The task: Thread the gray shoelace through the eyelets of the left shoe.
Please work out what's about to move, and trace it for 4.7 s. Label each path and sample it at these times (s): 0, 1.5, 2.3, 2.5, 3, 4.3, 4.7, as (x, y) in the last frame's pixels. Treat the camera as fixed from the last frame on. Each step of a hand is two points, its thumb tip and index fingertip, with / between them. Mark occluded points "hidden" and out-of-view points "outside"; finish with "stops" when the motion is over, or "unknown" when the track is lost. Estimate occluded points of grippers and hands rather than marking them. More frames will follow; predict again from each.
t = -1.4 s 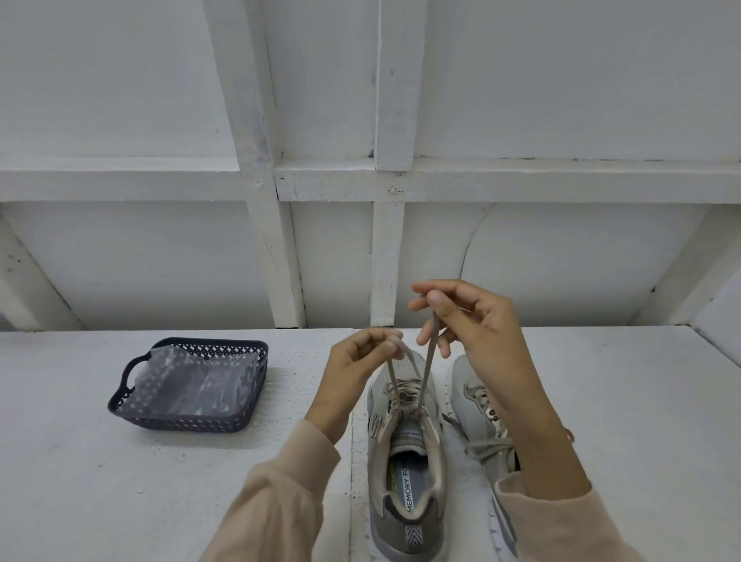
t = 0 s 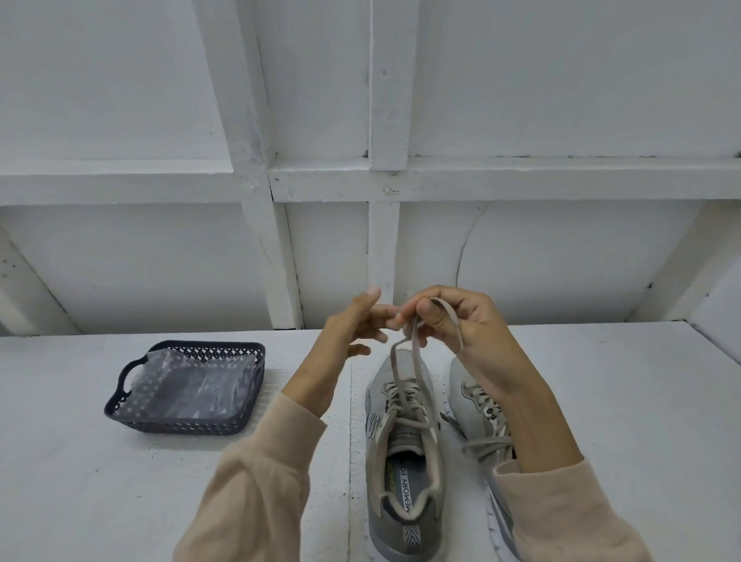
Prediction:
gray shoelace: (409, 373) (405, 404) stops
left hand: (379, 286)/(408, 317) (374, 428)/(375, 418) (375, 422)/(374, 417) (377, 423)/(375, 419) (384, 429)/(383, 422) (385, 424)/(388, 415) (381, 422)/(383, 411)
right hand: (416, 302)/(402, 314) (448, 394)/(429, 399) (441, 427)/(441, 426) (447, 434)/(445, 432) (442, 428)/(436, 428) (431, 426)/(433, 412) (430, 426)/(432, 415)

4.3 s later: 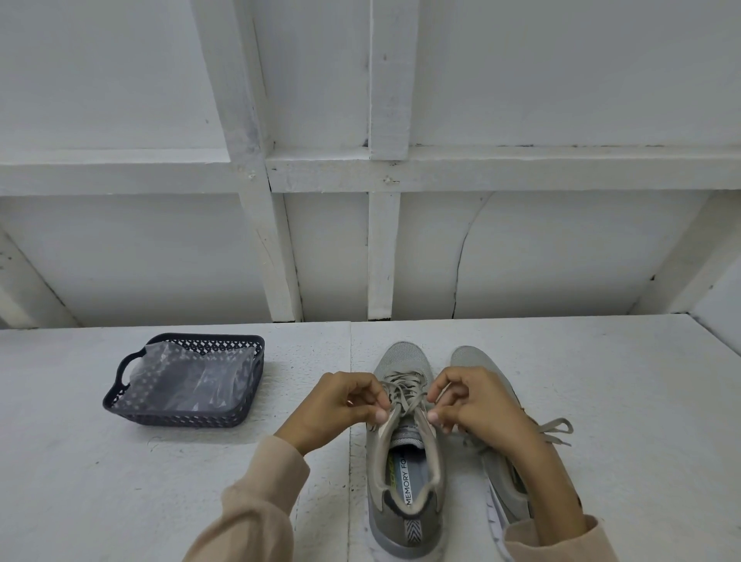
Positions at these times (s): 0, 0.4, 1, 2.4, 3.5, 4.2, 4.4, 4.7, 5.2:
gray shoelace: (406, 395) (406, 394) (407, 394) (416, 405) (396, 418) (398, 409) (404, 391) stops
left hand: (385, 417)/(388, 409) (380, 415)/(383, 404) (389, 420)/(382, 403) (420, 428)/(411, 419) (394, 438)/(393, 416) (398, 438)/(394, 411) (395, 436)/(398, 394) (424, 454)/(408, 384) (439, 444)/(415, 377)
right hand: (432, 419)/(433, 405) (430, 419)/(433, 408) (428, 417)/(432, 401) (433, 419)/(426, 405) (396, 428)/(401, 423) (401, 422)/(405, 430) (412, 408)/(412, 415) (415, 403)/(412, 410) (407, 408)/(402, 410)

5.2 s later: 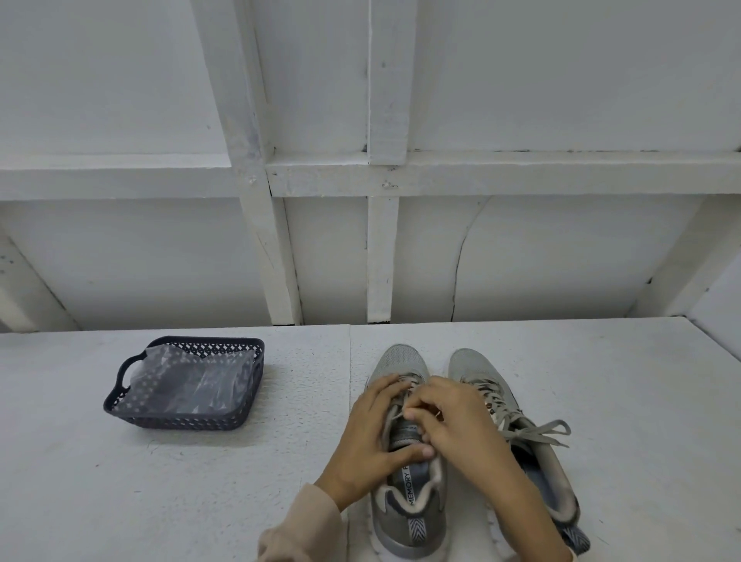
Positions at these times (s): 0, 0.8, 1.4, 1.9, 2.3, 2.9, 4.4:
gray shoelace: (405, 396) (402, 396) (411, 372) (411, 370) (413, 371) (413, 368) (408, 391)
left hand: (438, 446)/(414, 379) (443, 453)/(403, 370) (440, 455)/(401, 367) (443, 437)/(420, 372) (449, 435)/(432, 389) (451, 432)/(434, 393) (418, 403)/(423, 400)
right hand: (406, 410)/(401, 411) (412, 421)/(398, 419) (425, 327)/(437, 314) (433, 327)/(424, 313) (429, 322)/(434, 313) (435, 324)/(431, 314) (408, 429)/(424, 407)

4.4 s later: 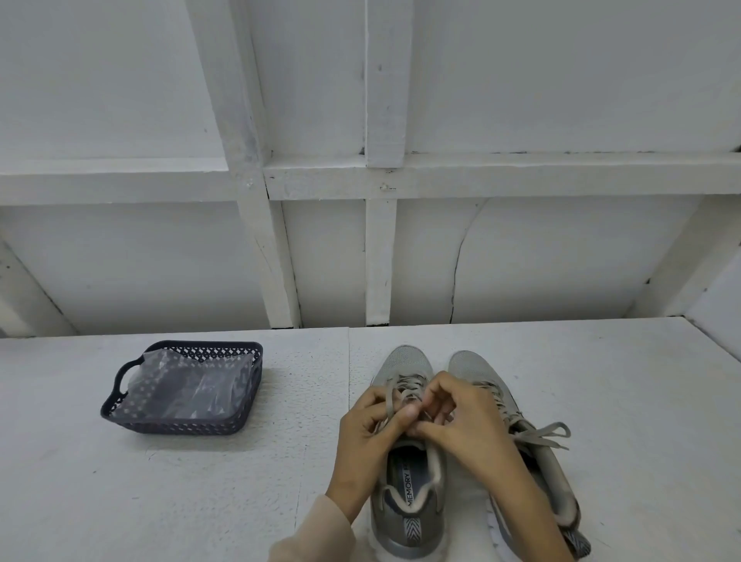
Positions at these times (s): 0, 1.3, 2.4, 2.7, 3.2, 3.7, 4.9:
gray shoelace: (408, 395) (417, 414) (406, 404) stops
left hand: (417, 407)/(423, 404) (407, 412)/(406, 411) (393, 374)/(393, 374) (394, 377)/(392, 380) (388, 372)/(382, 376) (382, 374)/(380, 378) (394, 383)/(387, 387)
right hand: (407, 433)/(423, 411) (432, 422)/(435, 423) (424, 377)/(418, 384) (423, 383)/(422, 391) (420, 380)/(422, 391) (428, 379)/(422, 382) (419, 380)/(421, 392)

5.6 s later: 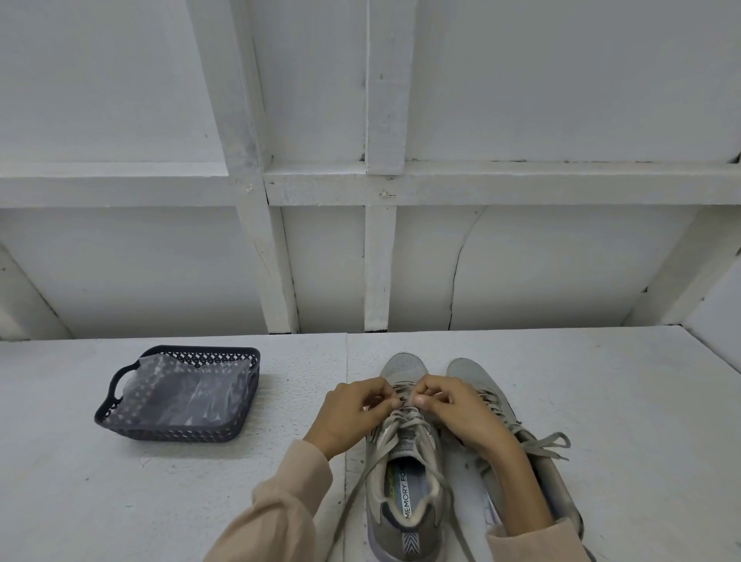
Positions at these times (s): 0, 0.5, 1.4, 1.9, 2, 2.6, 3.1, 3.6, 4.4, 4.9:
left hand: (402, 400)/(398, 402) (389, 398)/(392, 397) (384, 390)/(377, 400) (400, 399)/(391, 405) (398, 401)/(391, 406) (383, 397)/(380, 407) (381, 391)/(379, 400) (380, 393)/(383, 389) (399, 402)/(391, 410) (409, 401)/(396, 403)
right hand: (416, 397)/(410, 405) (411, 398)/(409, 398) (420, 393)/(428, 403) (410, 399)/(412, 407) (412, 402)/(413, 409) (419, 389)/(423, 405) (423, 389)/(428, 403) (422, 394)/(430, 392) (418, 402)/(422, 416) (404, 395)/(417, 410)

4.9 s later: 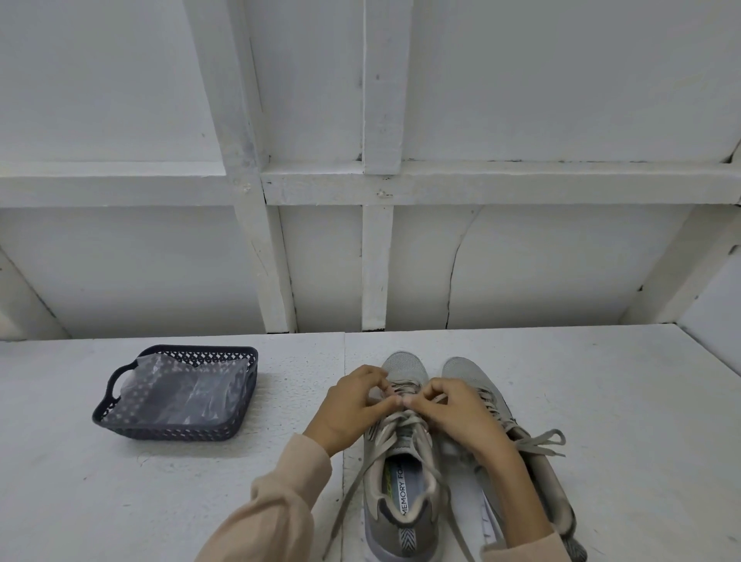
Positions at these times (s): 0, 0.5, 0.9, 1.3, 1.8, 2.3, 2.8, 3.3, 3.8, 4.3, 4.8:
left hand: (406, 399)/(393, 401) (393, 399)/(392, 405) (391, 394)/(387, 394) (388, 393)/(385, 403) (405, 405)/(397, 406) (400, 409)/(394, 419) (403, 405)/(395, 412) (404, 405)/(391, 411) (400, 400)/(391, 404) (401, 401)/(390, 396) (379, 403)/(375, 420)
right hand: (402, 393)/(414, 408) (421, 397)/(425, 408) (412, 390)/(426, 406) (415, 396)/(421, 406) (405, 406)/(413, 413) (416, 401)/(417, 413) (404, 401)/(414, 411) (402, 401)/(411, 411) (404, 397)/(412, 404) (407, 405)/(416, 389) (424, 410)/(425, 414)

